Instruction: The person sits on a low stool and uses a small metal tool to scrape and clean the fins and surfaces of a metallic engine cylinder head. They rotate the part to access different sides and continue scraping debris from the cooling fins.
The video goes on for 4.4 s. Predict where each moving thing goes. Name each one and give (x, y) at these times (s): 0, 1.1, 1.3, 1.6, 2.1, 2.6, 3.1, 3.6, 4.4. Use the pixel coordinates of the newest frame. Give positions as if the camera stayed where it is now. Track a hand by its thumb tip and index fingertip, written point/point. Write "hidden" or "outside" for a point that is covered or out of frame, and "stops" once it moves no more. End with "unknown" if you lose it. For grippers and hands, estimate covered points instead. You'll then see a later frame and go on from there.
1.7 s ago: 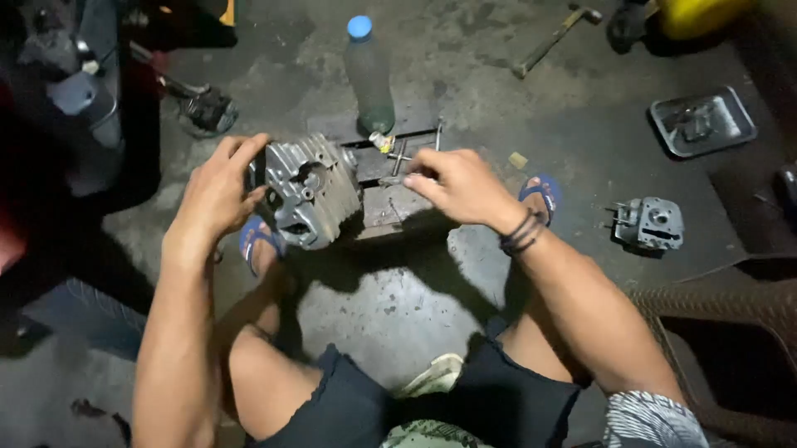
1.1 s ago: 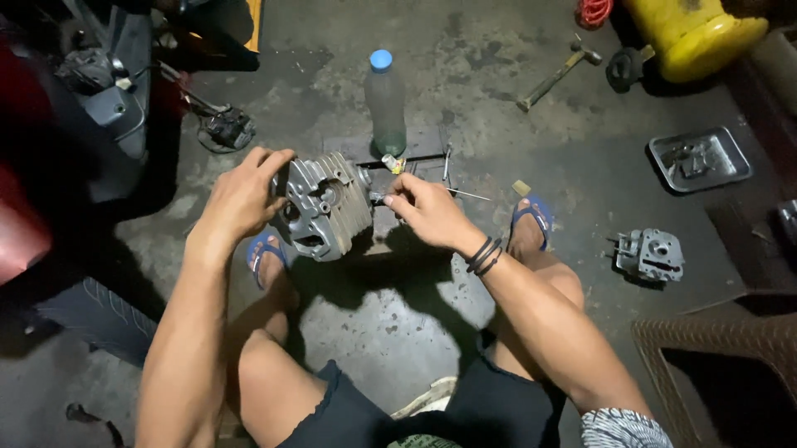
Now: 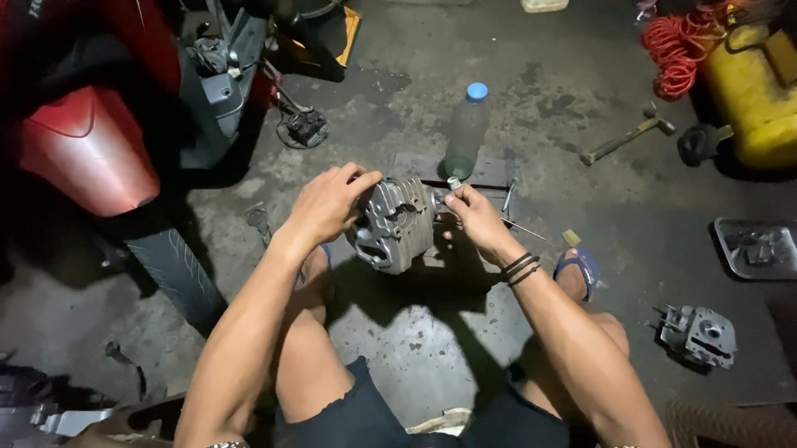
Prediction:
large finned metal cylinder head: (394, 223) (408, 190) (409, 190) (402, 193) (409, 190) (400, 188) (399, 190) (403, 188) (408, 190)
small metal scraping tool: (443, 203) (464, 199) (462, 202) (463, 202) (466, 201) (436, 198) (440, 210) (443, 221) (455, 204)
left hand: (354, 215)/(377, 178) (382, 190)/(402, 192) (377, 192)/(399, 197) (379, 197)/(397, 196) (416, 217)/(396, 165) (417, 231)/(400, 179) (420, 229)/(401, 178) (416, 230)/(398, 178) (417, 242)/(407, 200)
right hand: (446, 196)/(445, 203) (471, 185)/(468, 189) (466, 191)/(465, 196) (468, 200)/(470, 204) (470, 208)/(471, 207) (435, 196)/(440, 196) (440, 211)/(448, 215) (447, 232)/(453, 235) (464, 208)/(475, 227)

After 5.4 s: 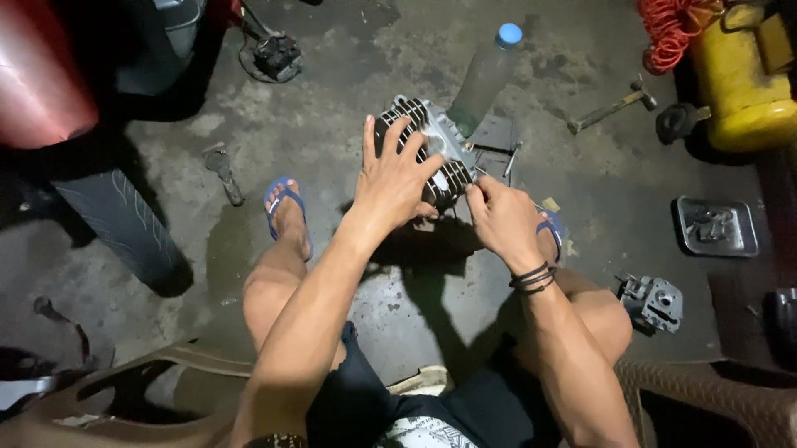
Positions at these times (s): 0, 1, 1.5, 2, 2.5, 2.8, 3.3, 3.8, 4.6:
large finned metal cylinder head: (420, 151) (410, 151) (418, 150) (425, 153) (430, 161) (435, 163) stops
small metal scraping tool: (474, 178) (473, 155) (473, 142) (495, 193) (492, 194) (493, 213) (496, 197) (493, 211) (492, 199)
left hand: (431, 216)/(429, 170) (428, 210)/(425, 167) (430, 215)/(428, 169) (434, 220)/(439, 174) (447, 232)/(459, 187) (450, 233)/(462, 190) (451, 233)/(463, 192) (453, 230)/(465, 190) (451, 236)/(464, 193)
right hand: (473, 188)/(478, 203) (460, 174)/(475, 182) (482, 137)/(491, 152) (501, 202)/(509, 203) (499, 198)/(502, 205) (500, 214)/(503, 221) (501, 202)/(508, 212) (495, 216)/(503, 228) (494, 207)/(499, 214)

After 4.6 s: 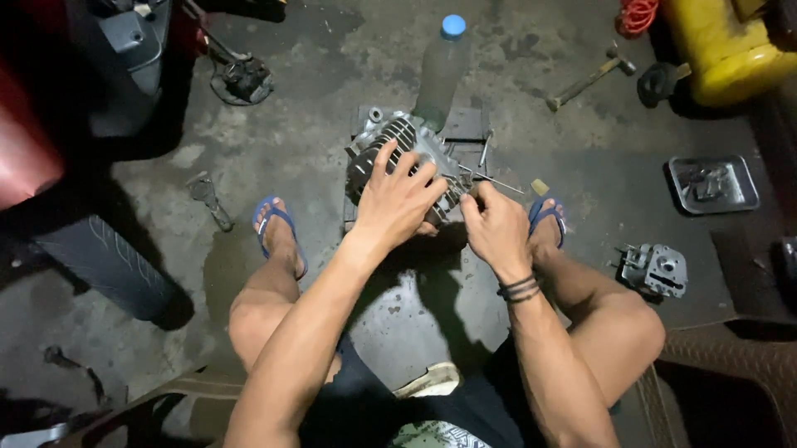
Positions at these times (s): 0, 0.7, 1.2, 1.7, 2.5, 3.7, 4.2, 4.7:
small metal scraping tool: (463, 190) (466, 196) (467, 190) (467, 200) (468, 204) (448, 207) (454, 192) (462, 198)
left hand: (428, 234)/(433, 189) (426, 234)/(432, 188) (424, 234)/(431, 189) (427, 234)/(432, 188) (426, 232)/(433, 186) (423, 227)/(411, 182) (422, 228)/(420, 180) (429, 231)/(433, 187)
right hand: (466, 198)/(473, 205) (466, 202)/(471, 210) (470, 197)/(475, 202) (473, 202)/(476, 213) (475, 206)/(482, 217) (450, 207)/(456, 210) (455, 197)/(465, 206) (464, 201)/(473, 210)

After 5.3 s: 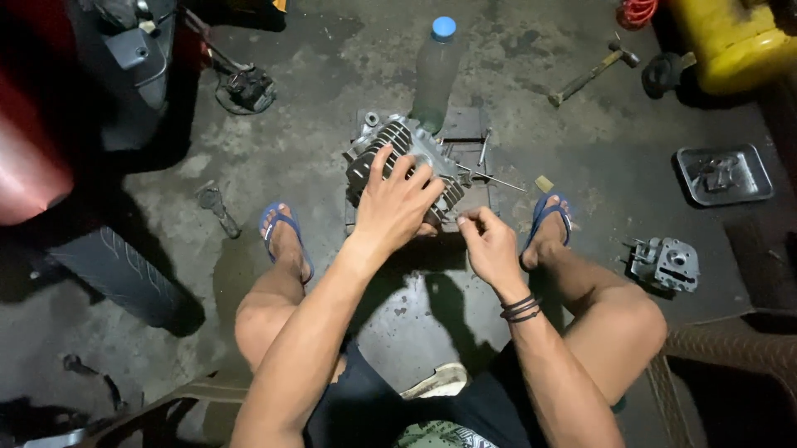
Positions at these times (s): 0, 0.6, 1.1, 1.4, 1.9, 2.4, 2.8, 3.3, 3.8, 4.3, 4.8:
small metal scraping tool: (453, 218) (461, 200) (461, 204) stops
right hand: (462, 221)/(462, 222) (461, 202)/(471, 209) (465, 207)/(476, 215) (459, 213)/(466, 217) (460, 209)/(464, 213) (460, 209)/(462, 215) (460, 210)/(462, 221) (461, 208)/(459, 216) (460, 209)/(459, 217) (465, 208)/(460, 215) (469, 211)/(471, 224)

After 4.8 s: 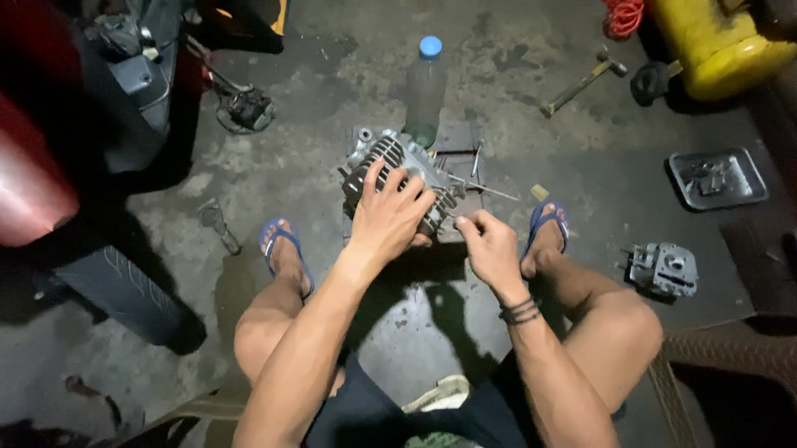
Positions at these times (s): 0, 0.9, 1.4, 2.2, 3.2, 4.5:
small metal scraping tool: (451, 217) (459, 218) (446, 221) (443, 221) (439, 228) (450, 234)
right hand: (462, 221)/(465, 233) (470, 220)/(465, 231) (450, 220)/(452, 229) (448, 224)/(451, 236) (445, 229)/(447, 236) (460, 237)/(462, 249)

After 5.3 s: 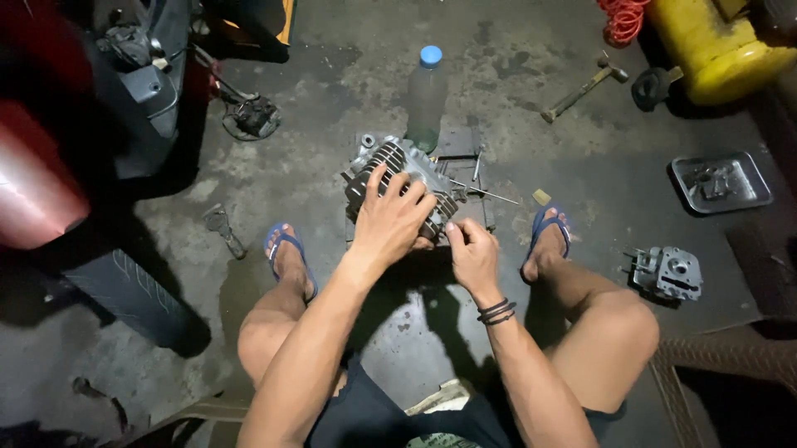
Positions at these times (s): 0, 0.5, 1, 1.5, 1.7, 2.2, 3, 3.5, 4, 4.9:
large finned metal cylinder head: (397, 189) (398, 188) (398, 189) (399, 190) (396, 189) (386, 187) (379, 185) (367, 184) stops
small metal scraping tool: (445, 225) (461, 219) (446, 224) (443, 235) (452, 229) (454, 232) (460, 217) (450, 210) (440, 218) (457, 245)
left hand: (424, 248)/(424, 205) (424, 248)/(422, 207) (425, 249)/(422, 205) (426, 249)/(423, 206) (424, 248)/(421, 204) (409, 242)/(401, 199) (400, 235)/(380, 195) (418, 238)/(394, 163) (433, 219)/(430, 211) (442, 235)/(438, 240)
right hand: (451, 225)/(452, 237) (470, 223)/(466, 232) (450, 225)/(453, 238) (447, 240)/(451, 247) (462, 232)/(458, 240) (469, 229)/(463, 234) (473, 225)/(470, 215) (458, 215)/(459, 207) (447, 220)/(449, 217) (453, 231)/(448, 238)

